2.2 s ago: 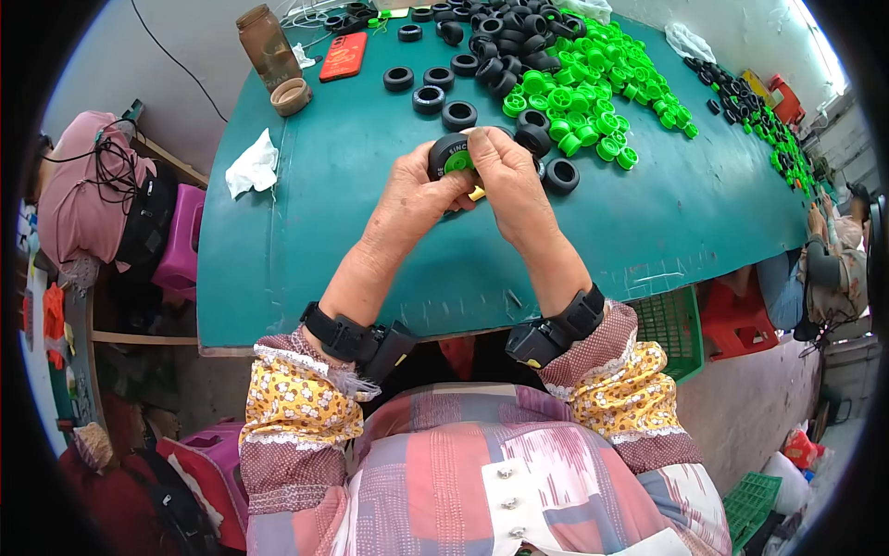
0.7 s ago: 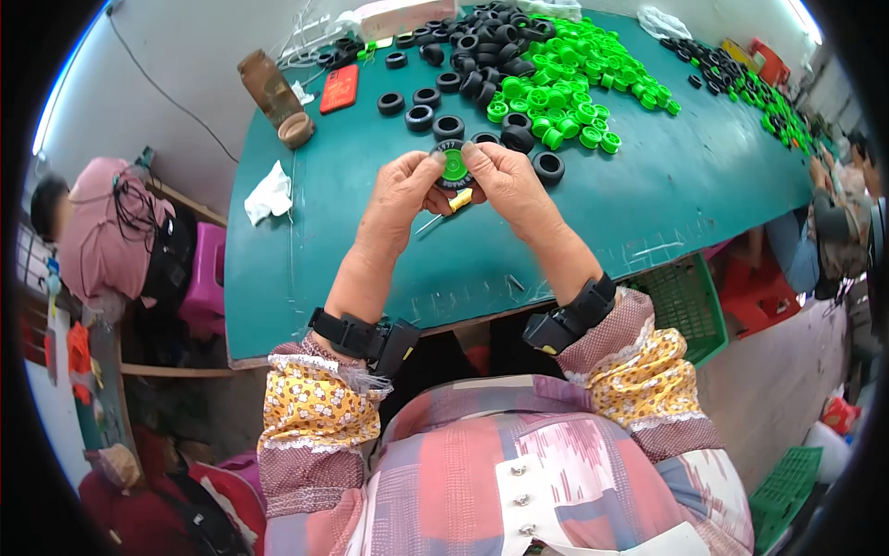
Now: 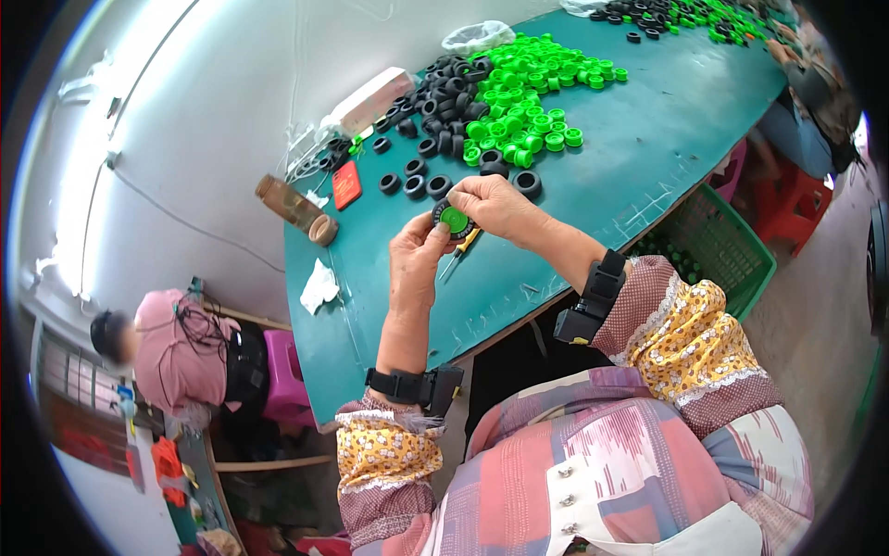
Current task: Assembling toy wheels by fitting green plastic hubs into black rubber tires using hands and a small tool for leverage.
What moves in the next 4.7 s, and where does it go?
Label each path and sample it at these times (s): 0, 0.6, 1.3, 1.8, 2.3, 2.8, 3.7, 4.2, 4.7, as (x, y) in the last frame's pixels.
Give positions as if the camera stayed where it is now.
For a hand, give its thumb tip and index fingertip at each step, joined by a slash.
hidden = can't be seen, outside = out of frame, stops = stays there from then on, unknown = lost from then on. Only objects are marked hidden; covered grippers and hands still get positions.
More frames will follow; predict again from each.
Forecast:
black toy tire with green hub: (453, 218) (430, 224) (438, 221) (403, 227) (386, 238) (399, 227) (384, 224) (381, 235) (403, 229)
yellow-handled screwdriver: (464, 246) (464, 246) (464, 246) (464, 246) (456, 236) (447, 236) (405, 219) (394, 225) (409, 222)
left hand: (445, 219)/(448, 210) (413, 224)/(425, 220) (445, 238)/(420, 211) (395, 228)/(403, 218) (384, 239)/(390, 226) (403, 226)/(401, 208) (400, 223)/(386, 204) (397, 233)/(383, 214) (401, 240)/(397, 219)
right hand: (448, 197)/(447, 206) (430, 195)/(430, 215) (442, 208)/(445, 213) (436, 235)/(433, 216) (469, 240)/(466, 231) (427, 222)/(428, 217) (415, 221)/(405, 214) (414, 231)/(401, 224) (432, 233)/(415, 227)

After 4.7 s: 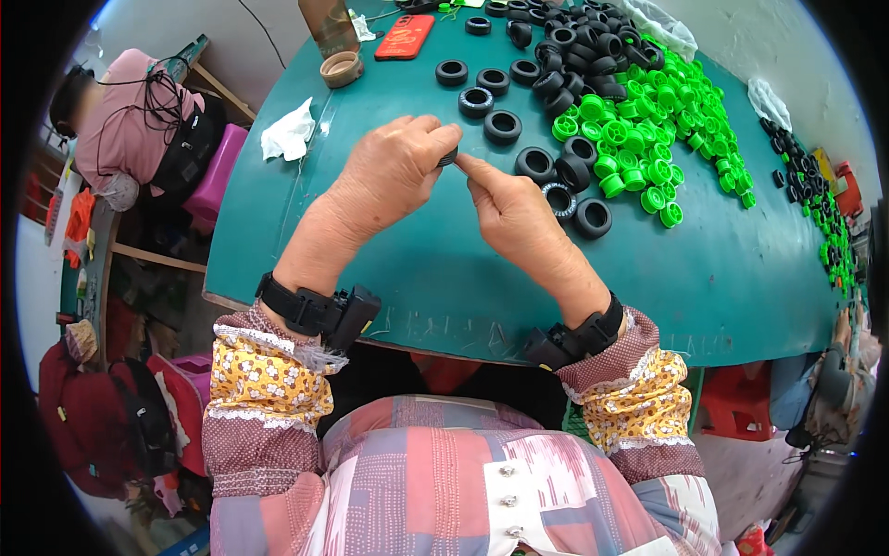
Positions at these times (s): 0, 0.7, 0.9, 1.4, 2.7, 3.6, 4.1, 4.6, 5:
black toy tire with green hub: (444, 153) (467, 151) (458, 160) (453, 170) (502, 171) (496, 168) (501, 186) (504, 163) (499, 164)
yellow-handled screwdriver: (462, 157) (484, 167) (501, 222) (497, 226) (516, 186) (511, 181) (513, 199) (522, 173) (506, 175)
left hand: (431, 161)/(448, 136) (468, 163)/(477, 129) (463, 172)/(474, 136) (461, 182)/(467, 154) (509, 187)/(510, 165) (506, 187)/(511, 163) (504, 206)/(501, 196) (514, 178)/(513, 154) (508, 186)/(514, 165)
right hand: (474, 185)/(459, 161) (489, 174)/(477, 185) (485, 181)/(472, 194) (481, 187)/(468, 169) (517, 195)/(515, 159) (513, 190)/(512, 159) (514, 205)/(514, 174) (521, 181)/(522, 153) (512, 186)/(512, 153)

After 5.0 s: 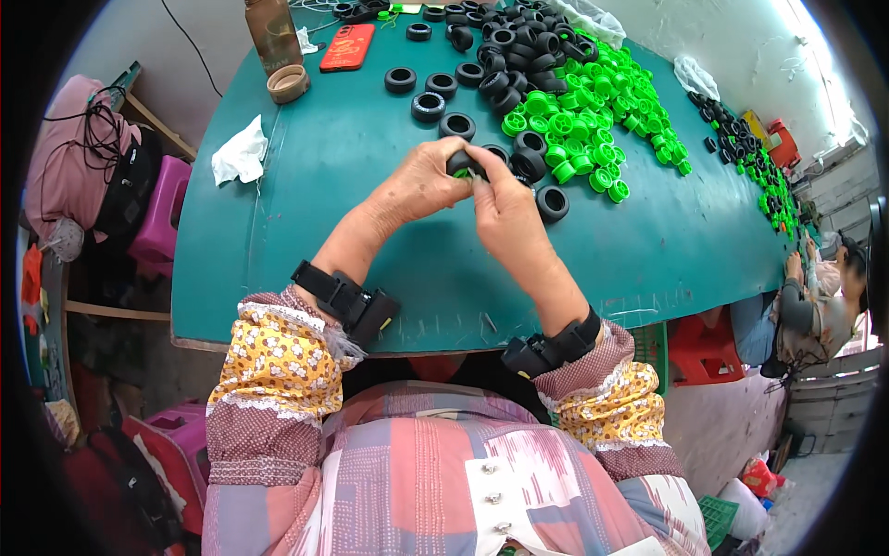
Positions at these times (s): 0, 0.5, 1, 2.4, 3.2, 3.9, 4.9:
black toy tire with green hub: (463, 165) (462, 168) (457, 169) (450, 177) (460, 199) (458, 158) (455, 173)
yellow-handled screwdriver: (474, 175) (480, 178) (471, 177) hidden (452, 161) stops
left hand: (474, 185)/(476, 165) (476, 181)/(467, 174) (464, 180)/(465, 150) (443, 160)/(449, 166) (452, 168)/(457, 172) (460, 141)/(459, 146) (439, 152)/(444, 158)
right hand: (480, 184)/(476, 153) (480, 185)/(479, 152) (473, 184)/(471, 149) (463, 161)/(453, 173) (474, 174)/(471, 194) (478, 146)/(467, 150) (475, 162)/(460, 160)

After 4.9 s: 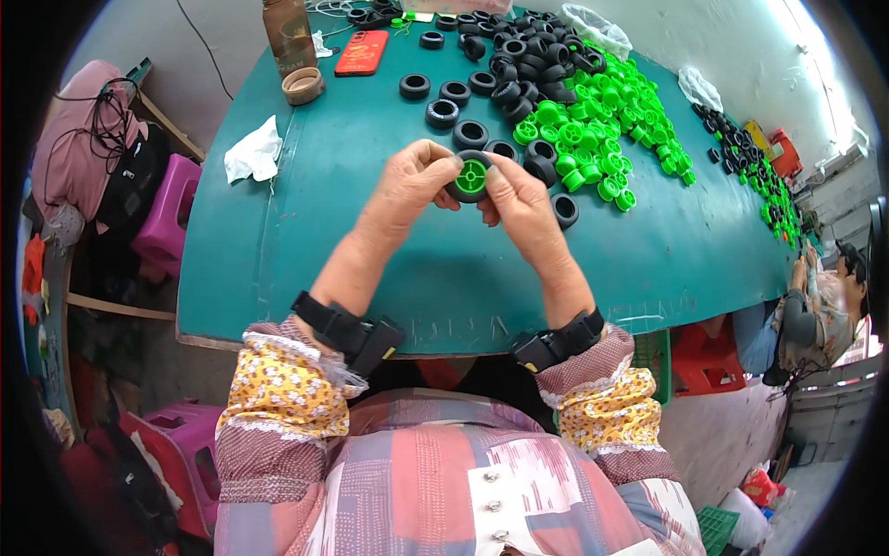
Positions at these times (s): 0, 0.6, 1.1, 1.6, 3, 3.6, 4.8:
black toy tire with green hub: (469, 177) (472, 196) (486, 192) (479, 195) (485, 181) (461, 177) (474, 195)
left hand: (454, 155)/(458, 161) (464, 192)/(474, 169) (480, 189)/(490, 166) (468, 170)/(483, 170) (489, 182)/(489, 168) (457, 177)/(472, 177) (471, 196)/(481, 195)
right hand: (489, 166)/(474, 164) (488, 173)/(480, 185) (515, 160)/(484, 191) (501, 163)/(473, 187) (514, 161)/(477, 185) (447, 229)/(478, 150) (451, 218)/(481, 183)

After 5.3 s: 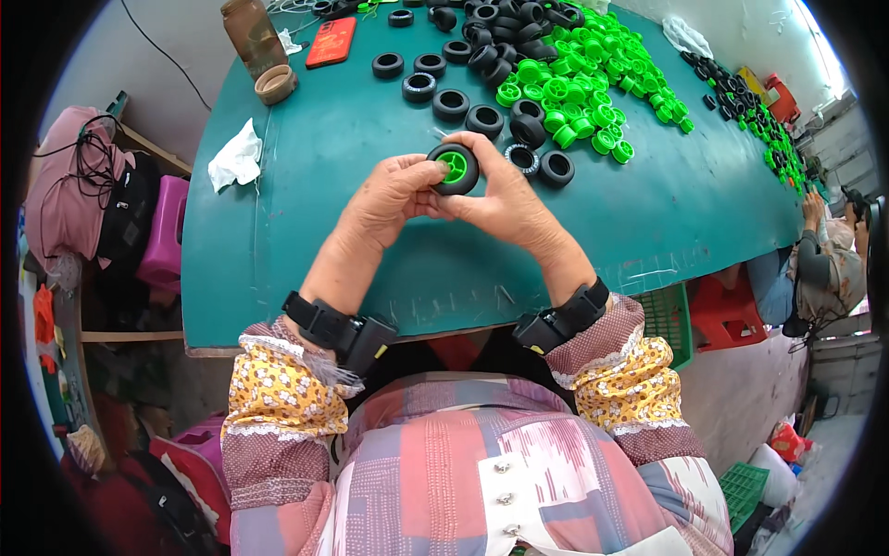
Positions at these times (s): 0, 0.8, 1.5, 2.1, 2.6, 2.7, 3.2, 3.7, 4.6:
black toy tire with green hub: (453, 168) (457, 158) (462, 157) (448, 148) (458, 175) (453, 180) (464, 200) (465, 185) (465, 187)
left hand: (442, 165)/(453, 173) (441, 158)/(450, 156) (449, 124)/(454, 143) (449, 114)/(452, 135) (458, 172)/(467, 168) (453, 181)/(461, 172) (467, 206)/(458, 163) (466, 179)/(472, 160) (467, 198)/(471, 193)
right hand: (440, 200)/(459, 151) (479, 140)/(467, 138) (474, 123)/(456, 153) (441, 178)/(452, 144) (442, 207)/(469, 144) (444, 215)/(457, 154) (477, 169)/(464, 199) (478, 157)/(458, 179) (440, 213)/(466, 165)

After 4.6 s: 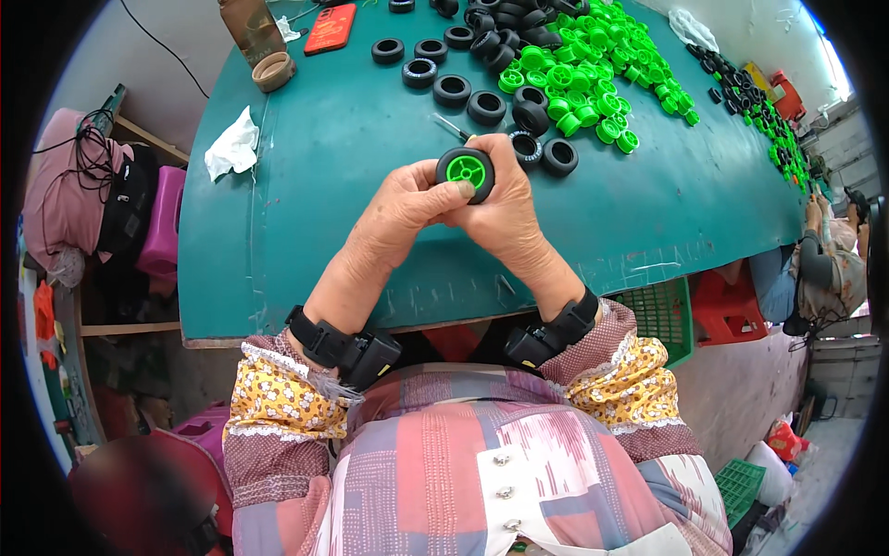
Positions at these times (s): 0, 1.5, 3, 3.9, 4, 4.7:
black toy tire with green hub: (465, 175) (474, 200) (530, 218) hidden hidden hidden
left hand: (466, 187)/(471, 181) (444, 192)/(460, 195) (533, 243)/(535, 220) (406, 124)/(426, 126) (395, 121)/(414, 123) (422, 131)/(435, 134)
right hand: (439, 202)/(467, 153) (447, 225)/(479, 171) (550, 235)/(536, 214) (689, 298)/(702, 283) (677, 237)/(683, 222) (570, 133)/(584, 118)

